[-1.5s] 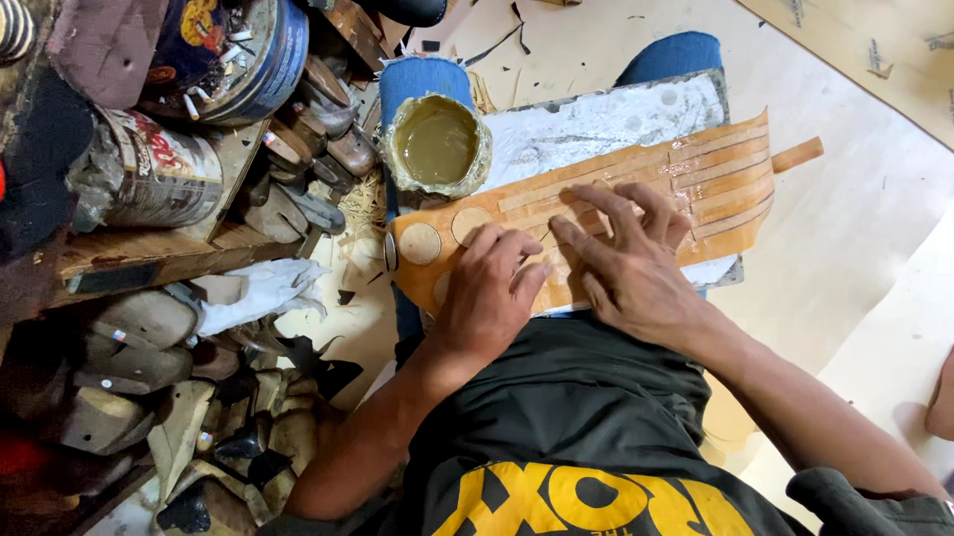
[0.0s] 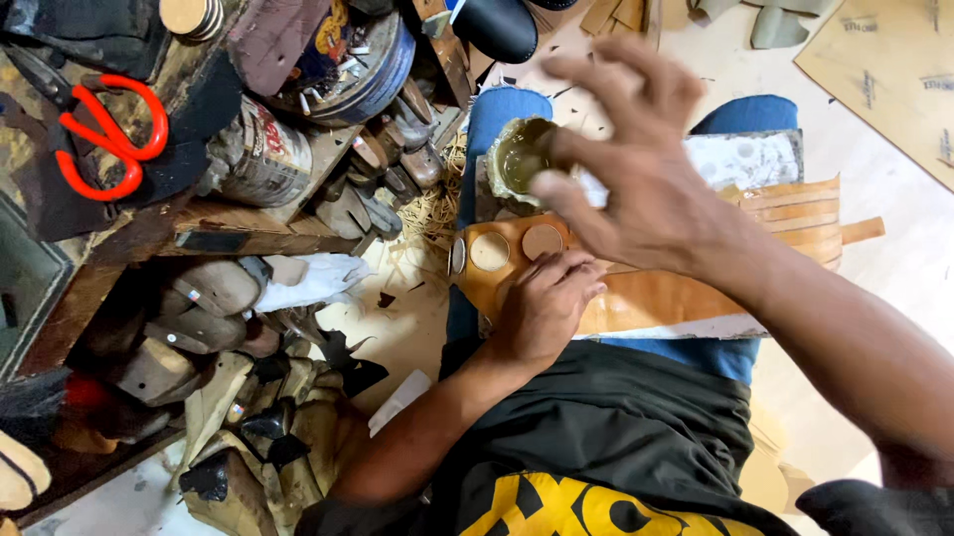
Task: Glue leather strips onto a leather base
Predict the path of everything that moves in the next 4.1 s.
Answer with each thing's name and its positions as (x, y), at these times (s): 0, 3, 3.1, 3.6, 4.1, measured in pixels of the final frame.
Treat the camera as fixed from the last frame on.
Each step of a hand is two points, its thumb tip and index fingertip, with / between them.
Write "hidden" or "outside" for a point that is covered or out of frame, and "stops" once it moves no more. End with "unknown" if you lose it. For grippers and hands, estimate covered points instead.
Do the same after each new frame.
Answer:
thin tan leather strip: hidden (656, 233) (661, 231) (672, 228) (702, 236)
left hand: (601, 282)/(601, 268) outside (684, 507)/(681, 482) (593, 267)/(597, 269) (612, 269)/(612, 267)
right hand: (533, 182)/(557, 183) (593, 325)/(582, 272) (604, 328)/(583, 286) (772, 213)/(786, 153) (800, 223)/(875, 136)

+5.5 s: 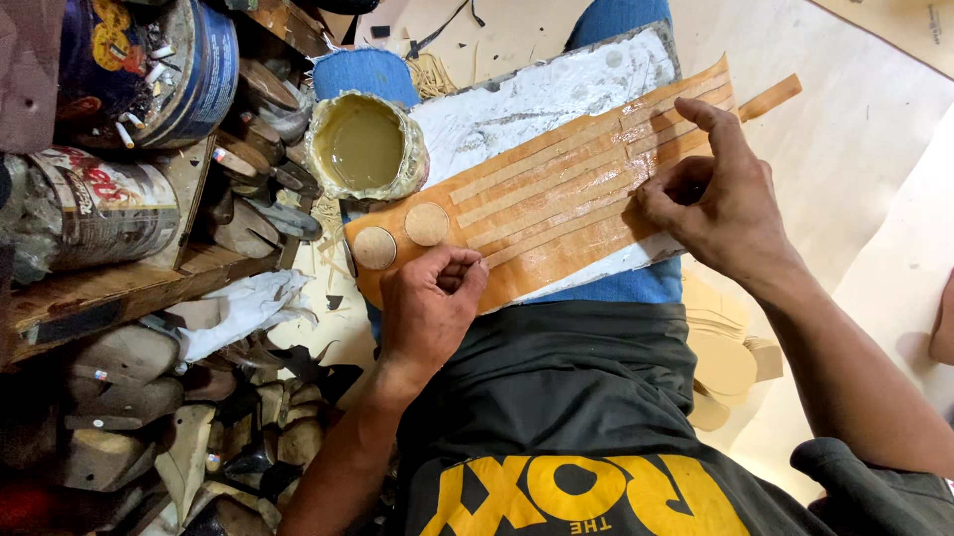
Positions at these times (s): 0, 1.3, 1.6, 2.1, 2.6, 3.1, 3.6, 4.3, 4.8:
thin tan leather strip: (560, 226) (565, 229) (566, 231) (567, 227) (563, 232) (561, 230) (540, 233) (558, 230) (558, 230)
left hand: (481, 263)/(482, 270) (481, 266)/(483, 273) (482, 265)/(483, 274) (485, 264)/(484, 271) (480, 263)/(482, 260) (479, 262)/(481, 259) (475, 264)/(471, 250) (529, 307)/(516, 254) (516, 316)/(491, 257)
right hand: (653, 195)/(674, 110) (665, 183)/(653, 134) (692, 161)/(690, 117) (734, 189)/(771, 87) (648, 230)/(661, 169) (617, 241)/(610, 190) (562, 263)/(545, 211) (565, 267)/(559, 210) (628, 236)/(663, 178)

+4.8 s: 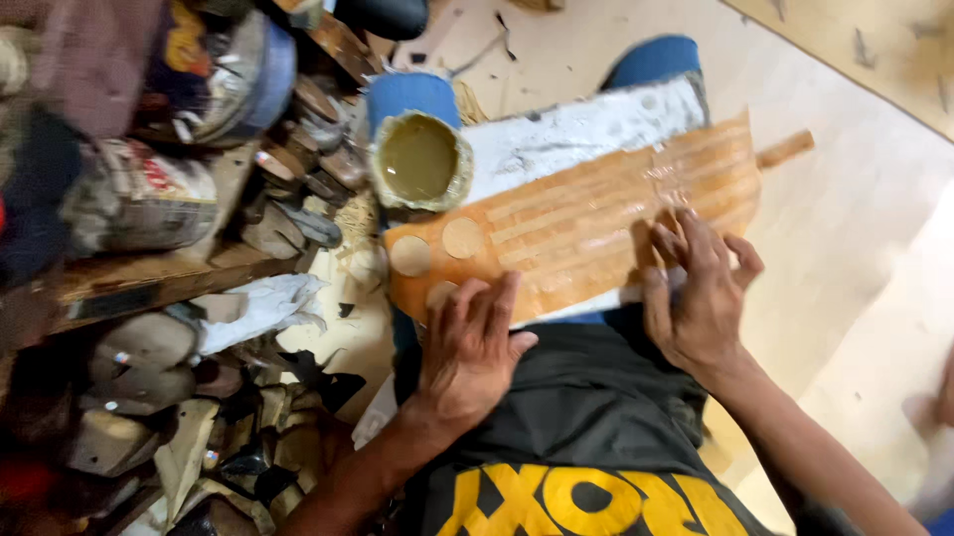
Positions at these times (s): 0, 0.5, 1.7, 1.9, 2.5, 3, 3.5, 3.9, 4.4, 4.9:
thin tan leather strip: hidden hidden (178, 30) (576, 259) (611, 301) (510, 297) (504, 294) (496, 288) (502, 289) (511, 285)
left hand: (535, 335)/(518, 277) (248, 239)/(292, 219) (144, 175)/(156, 148) (499, 307)/(496, 294) (540, 327)/(539, 316) (451, 313)/(454, 302) (440, 309)/(446, 298) (435, 312)/(432, 296) (436, 312)/(436, 298) (441, 312)/(442, 299)
right hand: (650, 268)/(688, 216) (667, 206)/(724, 140) (726, 174)/(770, 111) (661, 260)/(718, 163) (699, 265)/(705, 218) (815, 232)/(871, 198) (740, 266)/(794, 210) (727, 255)/(785, 193) (760, 192)/(810, 125) (744, 212)/(795, 133)

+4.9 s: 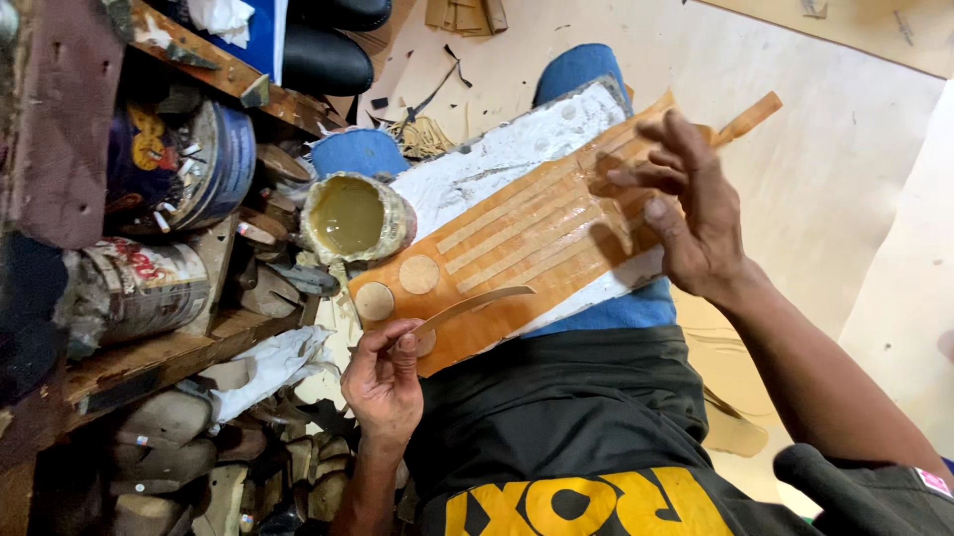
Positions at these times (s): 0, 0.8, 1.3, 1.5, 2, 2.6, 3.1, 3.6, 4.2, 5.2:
thin tan leather strip: (473, 302) (504, 286) (557, 283) (549, 280) (551, 290) (540, 297) (540, 297) (545, 290) (557, 282) (547, 289)
left hand: (407, 341)/(409, 328) (431, 336)/(427, 325) (501, 326)/(495, 307) (500, 329)/(494, 311) (502, 328)/(492, 304) (501, 330)/(493, 314) (504, 330)/(497, 315) (503, 323)/(496, 307) (513, 322)/(509, 304) (468, 331)/(459, 311)
right hand: (658, 195)/(683, 114) (678, 246)/(705, 170) (640, 237)/(668, 165) (672, 185)/(698, 130) (443, 250)/(397, 171) (326, 249)/(289, 181) (376, 246)/(358, 207) (595, 210)/(592, 162) (628, 302)/(617, 231) (536, 354)/(507, 298)

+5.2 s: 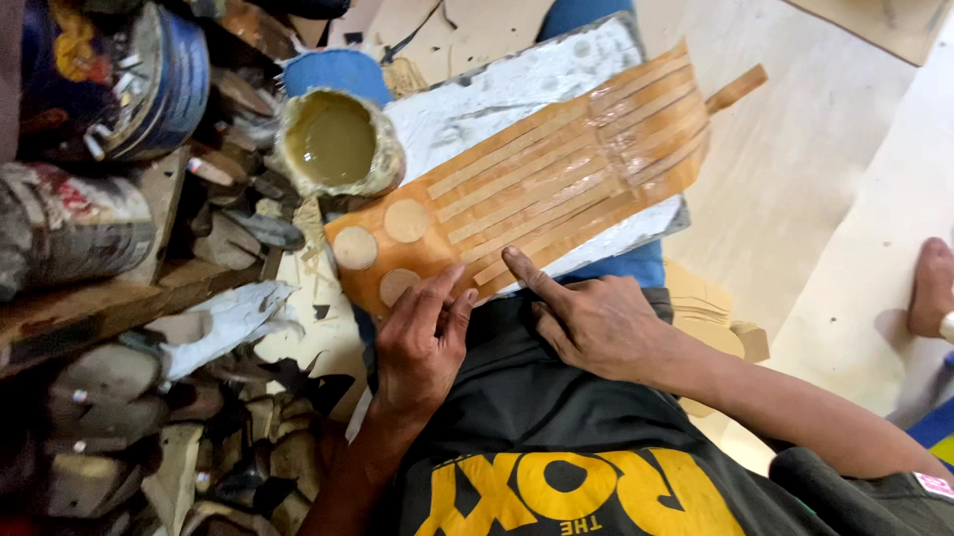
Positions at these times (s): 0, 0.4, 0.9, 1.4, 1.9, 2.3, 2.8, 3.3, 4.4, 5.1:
left hand: (470, 288)/(463, 266) (435, 286)/(440, 268) (490, 296)/(486, 278) (484, 294)/(483, 279) (431, 291)/(431, 280) (392, 290)/(389, 277) (488, 278)/(475, 272) (468, 274)/(475, 281) (488, 270)/(474, 277) (484, 276)/(469, 285)
right hand: (540, 315)/(510, 256) (527, 324)/(482, 272) (574, 294)/(550, 236) (600, 269)/(608, 199) (523, 315)/(488, 261) (519, 318)/(472, 277) (578, 298)/(557, 226) (643, 204)/(656, 139) (651, 201)/(653, 104) (637, 207)/(650, 108)

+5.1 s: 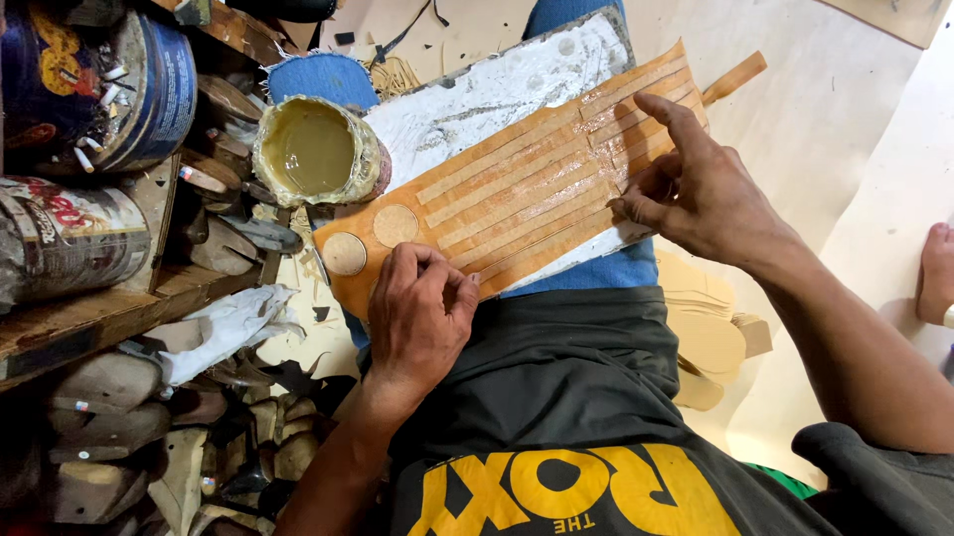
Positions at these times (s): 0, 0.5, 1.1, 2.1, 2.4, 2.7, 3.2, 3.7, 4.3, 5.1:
left hand: (472, 279)/(457, 288) (472, 279)/(459, 289) (472, 278)/(458, 290) (471, 278)/(454, 291) (471, 277)/(454, 289) (472, 280)/(449, 291) (470, 280)/(451, 258) (472, 311)/(475, 280) (469, 319)/(465, 288) (467, 287)/(436, 236)
right hand: (623, 206)/(633, 104) (620, 209)/(628, 100) (616, 208)/(628, 102) (619, 210)/(631, 99) (614, 211)/(631, 103) (610, 214)/(626, 117) (650, 174)/(678, 84) (542, 303)/(512, 266) (634, 244)/(694, 181) (628, 143)/(659, 67)

